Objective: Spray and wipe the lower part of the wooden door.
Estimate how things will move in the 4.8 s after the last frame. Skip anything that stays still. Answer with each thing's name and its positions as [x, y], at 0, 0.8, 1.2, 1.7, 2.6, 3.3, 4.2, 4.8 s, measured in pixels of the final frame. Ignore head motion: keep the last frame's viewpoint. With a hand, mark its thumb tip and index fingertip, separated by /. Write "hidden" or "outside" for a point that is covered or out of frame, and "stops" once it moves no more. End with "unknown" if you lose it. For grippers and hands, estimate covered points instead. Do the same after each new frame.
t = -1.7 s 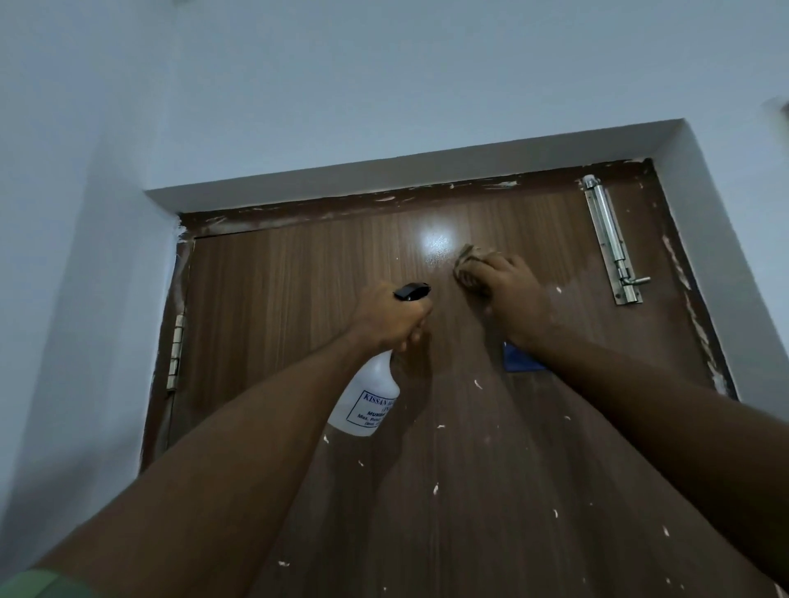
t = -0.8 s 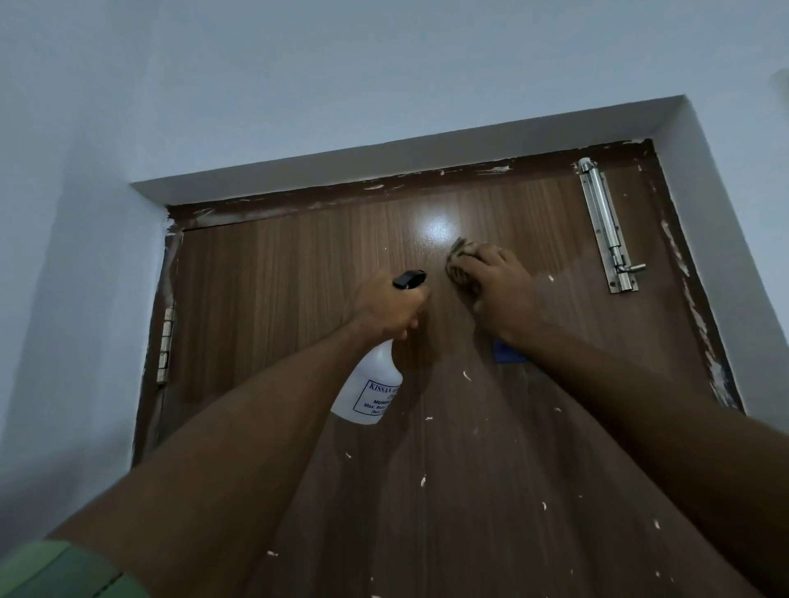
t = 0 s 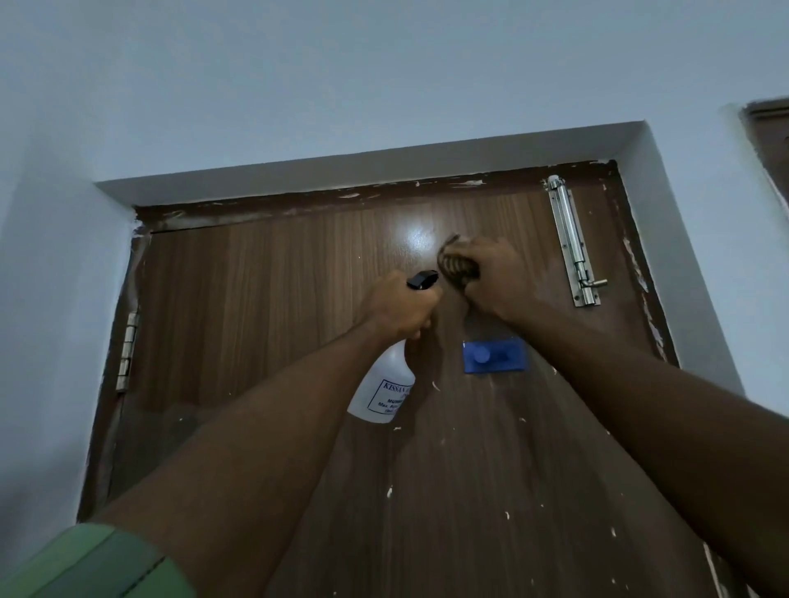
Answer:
white spray bottle with black nozzle: [391, 364] [414, 381] [454, 388] [469, 379] [522, 388] [550, 390] [557, 454] [534, 461]
striped cleaning cloth: [457, 265] [494, 254] [529, 259] [528, 285] [579, 321] [614, 325] [617, 316] [607, 354]
left hand: [437, 286]/[431, 309] [464, 313]/[461, 334] [505, 324]/[496, 335] [509, 297]/[500, 320] [565, 304]/[564, 332] [594, 303]/[594, 326] [608, 376]/[588, 390] [585, 377]/[571, 394]
right hand: [467, 280]/[452, 245] [506, 279]/[489, 246] [548, 283]/[526, 251] [553, 302]/[529, 281] [600, 350]/[582, 318] [633, 349]/[626, 315] [640, 336]/[620, 298] [629, 371]/[606, 343]

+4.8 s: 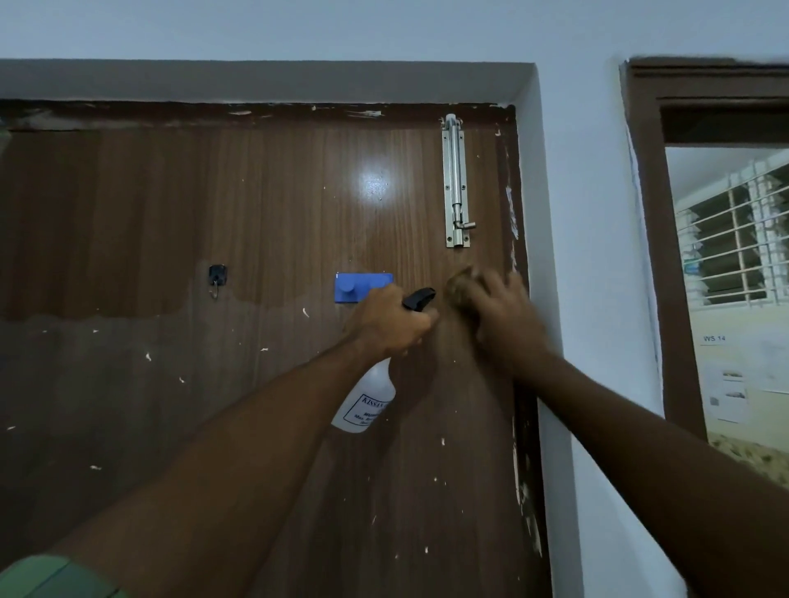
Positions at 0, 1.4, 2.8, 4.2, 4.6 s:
white spray bottle with black nozzle: [376, 380] [251, 352] [204, 366] [63, 383] [36, 404]
striped cleaning cloth: [464, 291] [347, 257] [291, 299] [180, 309] [185, 315]
left hand: [433, 309]/[419, 323] [297, 270]/[287, 296] [250, 279]/[248, 305] [133, 300]/[120, 322] [120, 317]/[102, 344]
right hand: [479, 307]/[465, 281] [345, 264]/[355, 237] [300, 317]/[294, 293] [183, 336]/[176, 310] [186, 348]/[176, 320]

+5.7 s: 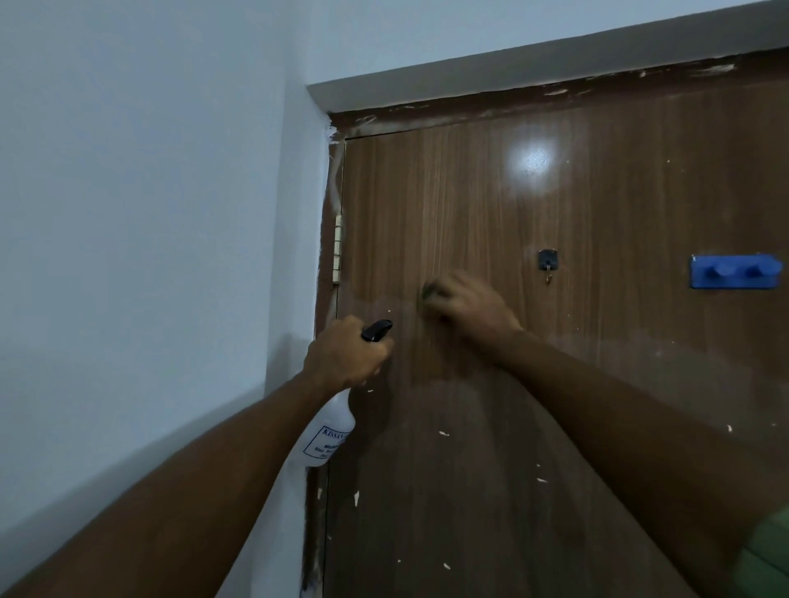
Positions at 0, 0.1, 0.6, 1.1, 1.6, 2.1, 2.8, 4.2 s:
white spray bottle with black nozzle: [337, 412] [335, 412] [322, 415] [321, 407] [317, 377] [315, 387] [337, 413] [528, 417]
striped cleaning cloth: [434, 297] [438, 279] [405, 303] [390, 292] [355, 308] [335, 335] [392, 302] [596, 336]
left hand: [388, 335]/[377, 345] [386, 334]/[376, 343] [369, 335]/[354, 343] [363, 331]/[353, 348] [341, 292]/[341, 320] [329, 304]/[331, 326] [359, 330]/[361, 351] [577, 339]/[575, 357]
right hand: [447, 317]/[427, 302] [453, 312]/[441, 288] [414, 339]/[399, 317] [402, 334]/[382, 298] [359, 340]/[338, 324] [344, 365]/[326, 355] [404, 336]/[391, 304] [612, 393]/[594, 336]

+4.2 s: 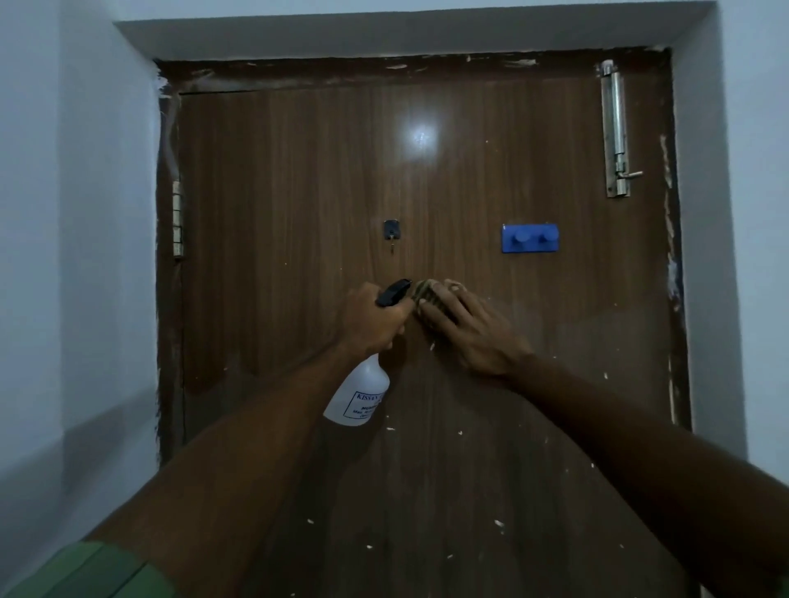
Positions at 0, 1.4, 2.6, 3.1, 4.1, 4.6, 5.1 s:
white spray bottle with black nozzle: [366, 374] [492, 376] [605, 345] [614, 431] [609, 474] [579, 463] [559, 477]
striped cleaning cloth: [429, 297] [533, 334] [655, 266] [646, 292] [666, 357] [615, 377] [582, 406]
left hand: [408, 301]/[405, 316] [526, 304]/[528, 325] [642, 270]/[642, 290] [651, 355]/[635, 380] [630, 392]/[605, 413] [597, 382]/[576, 406] [581, 397]/[557, 421]
right hand: [442, 345]/[427, 297] [541, 369]/[530, 341] [657, 290]/[651, 253] [665, 316]/[650, 280] [676, 374]/[663, 348] [632, 400]/[609, 368] [589, 437]/[577, 400]

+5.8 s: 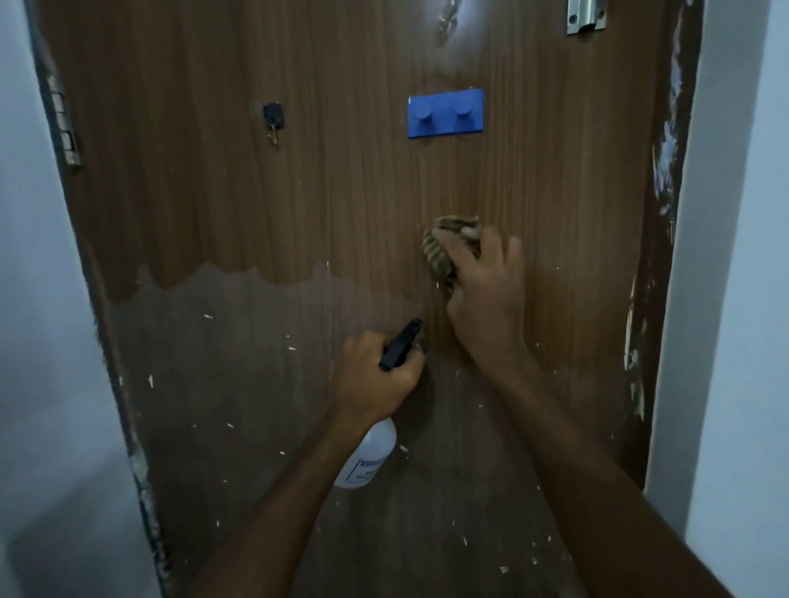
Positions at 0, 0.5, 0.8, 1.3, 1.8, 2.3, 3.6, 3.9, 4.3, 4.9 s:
white spray bottle with black nozzle: [377, 434] [340, 414] [313, 418] [277, 402] [242, 386] [205, 386] [119, 401] [97, 398] [62, 401] [61, 414]
striped cleaning cloth: [448, 248] [433, 277] [424, 276] [356, 315] [309, 257] [271, 248] [180, 253] [163, 312] [137, 309] [109, 274]
left hand: [415, 345]/[394, 377] [385, 330]/[361, 362] [358, 330]/[340, 364] [322, 321]/[298, 349] [278, 308]/[273, 335] [234, 307]/[231, 332] [152, 328]/[147, 344] [127, 320]/[125, 341] [76, 320]/[92, 344] [76, 336]/[77, 364]
right hand: [468, 274]/[453, 232] [446, 307]/[435, 263] [434, 309]/[431, 261] [372, 340]/[356, 301] [321, 284]/[310, 243] [287, 276]/[273, 234] [199, 282]/[180, 245] [175, 350]/[147, 318] [149, 354]/[121, 319] [123, 304]/[109, 269]

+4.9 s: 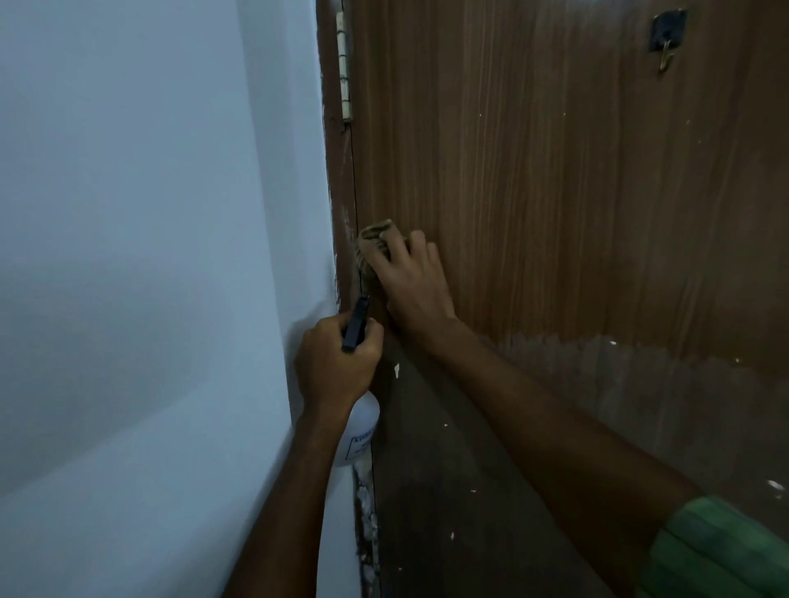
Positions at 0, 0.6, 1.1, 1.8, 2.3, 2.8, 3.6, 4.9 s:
white spray bottle with black nozzle: [364, 408] [366, 438] [370, 453] [397, 450] [414, 441] [444, 450] [500, 463] [631, 478]
striped cleaning cloth: [374, 248] [376, 320] [393, 361] [438, 353] [484, 313] [525, 311] [585, 375] [714, 445]
left hand: [372, 317]/[367, 350] [368, 351]/[366, 379] [376, 365]/[375, 391] [410, 368]/[413, 392] [430, 363]/[429, 386] [462, 372]/[460, 398] [525, 378]/[515, 407] [640, 387]/[649, 420]
right hand: [384, 283]/[375, 241] [378, 361]/[371, 325] [390, 409]/[386, 364] [444, 380]/[438, 341] [493, 338]/[486, 301] [536, 342]/[524, 301] [598, 413]/[589, 369] [724, 467]/[708, 430]

